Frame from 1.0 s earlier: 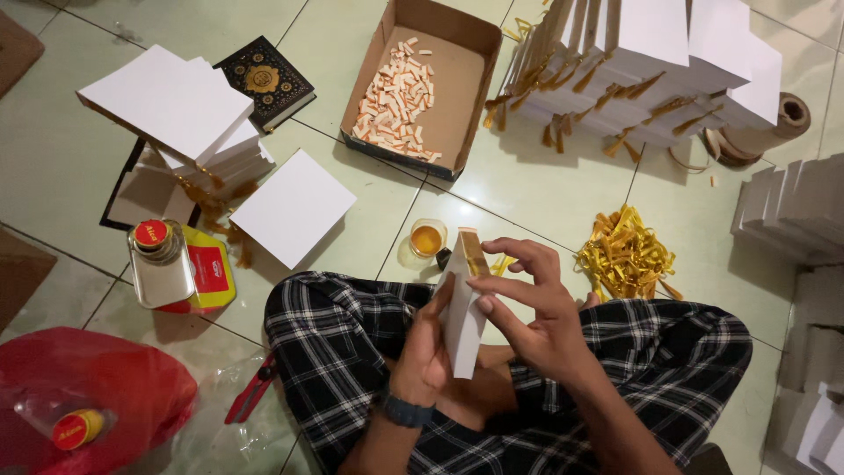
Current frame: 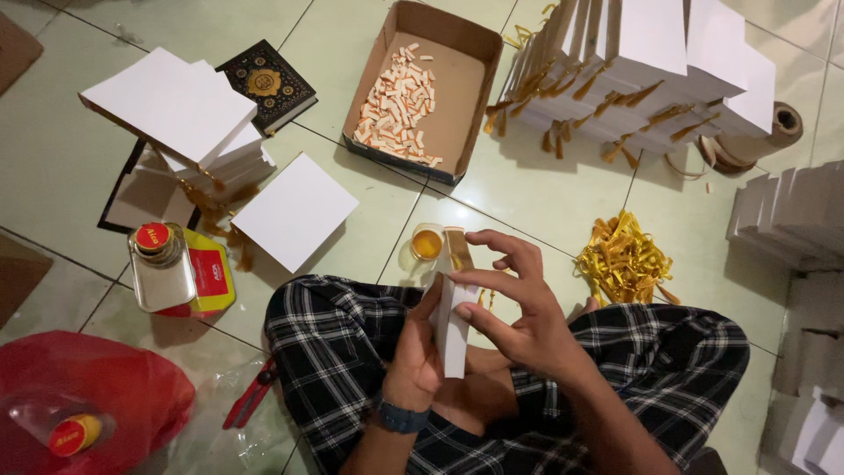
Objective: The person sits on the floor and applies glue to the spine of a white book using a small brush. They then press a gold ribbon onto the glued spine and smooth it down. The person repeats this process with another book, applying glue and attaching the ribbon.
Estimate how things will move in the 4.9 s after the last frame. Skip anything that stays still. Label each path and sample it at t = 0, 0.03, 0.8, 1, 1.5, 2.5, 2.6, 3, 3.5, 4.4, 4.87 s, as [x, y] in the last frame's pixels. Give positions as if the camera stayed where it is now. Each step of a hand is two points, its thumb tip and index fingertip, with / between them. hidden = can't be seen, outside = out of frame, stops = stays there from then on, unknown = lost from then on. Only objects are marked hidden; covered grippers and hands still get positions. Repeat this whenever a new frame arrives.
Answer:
white book with gold ribbon on spine: [452, 303] [452, 303] [450, 306] [451, 306] [453, 303] [465, 299] [468, 292] [472, 270] [373, 241] [317, 212] [305, 208]
left hand: [441, 284]/[466, 282] [442, 284]/[468, 280] [440, 289]/[459, 280] [440, 289]/[460, 284] [439, 285]/[468, 275] [438, 287]/[474, 287] [432, 286]/[460, 277] [416, 289]/[442, 271] [315, 297]/[292, 269] [287, 241]/[264, 251] [296, 242]/[257, 246]
right hand: [461, 312]/[453, 283] [461, 312]/[453, 284] [461, 312]/[451, 290] [462, 311]/[451, 289] [464, 318]/[453, 289] [471, 337]/[511, 267] [456, 354]/[488, 308] [495, 315]/[498, 292] [378, 231]/[376, 203] [304, 189]/[317, 163] [406, 181]/[402, 185]

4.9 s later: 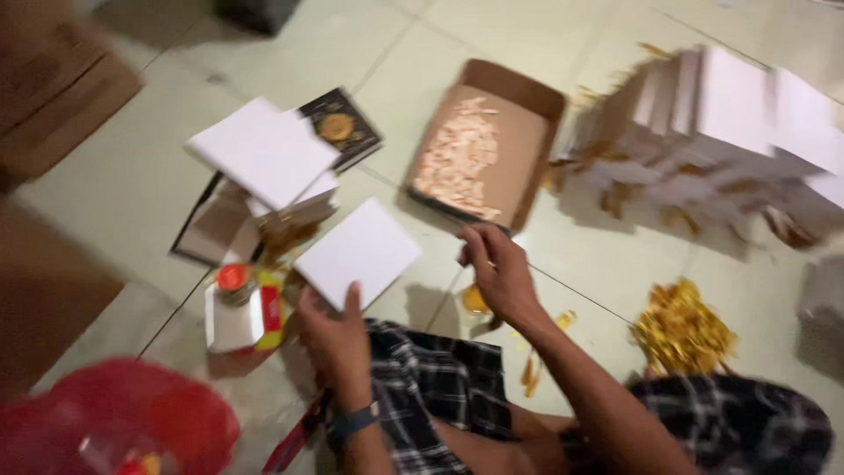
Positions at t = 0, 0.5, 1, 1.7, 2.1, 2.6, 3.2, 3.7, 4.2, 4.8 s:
small stack of white books with bare brown spines: hidden outside outside outside outside outside outside outside outside [727, 274]
right hand: [472, 245]/[466, 248] outside outside outside outside outside outside outside outside [643, 285]/[635, 288]

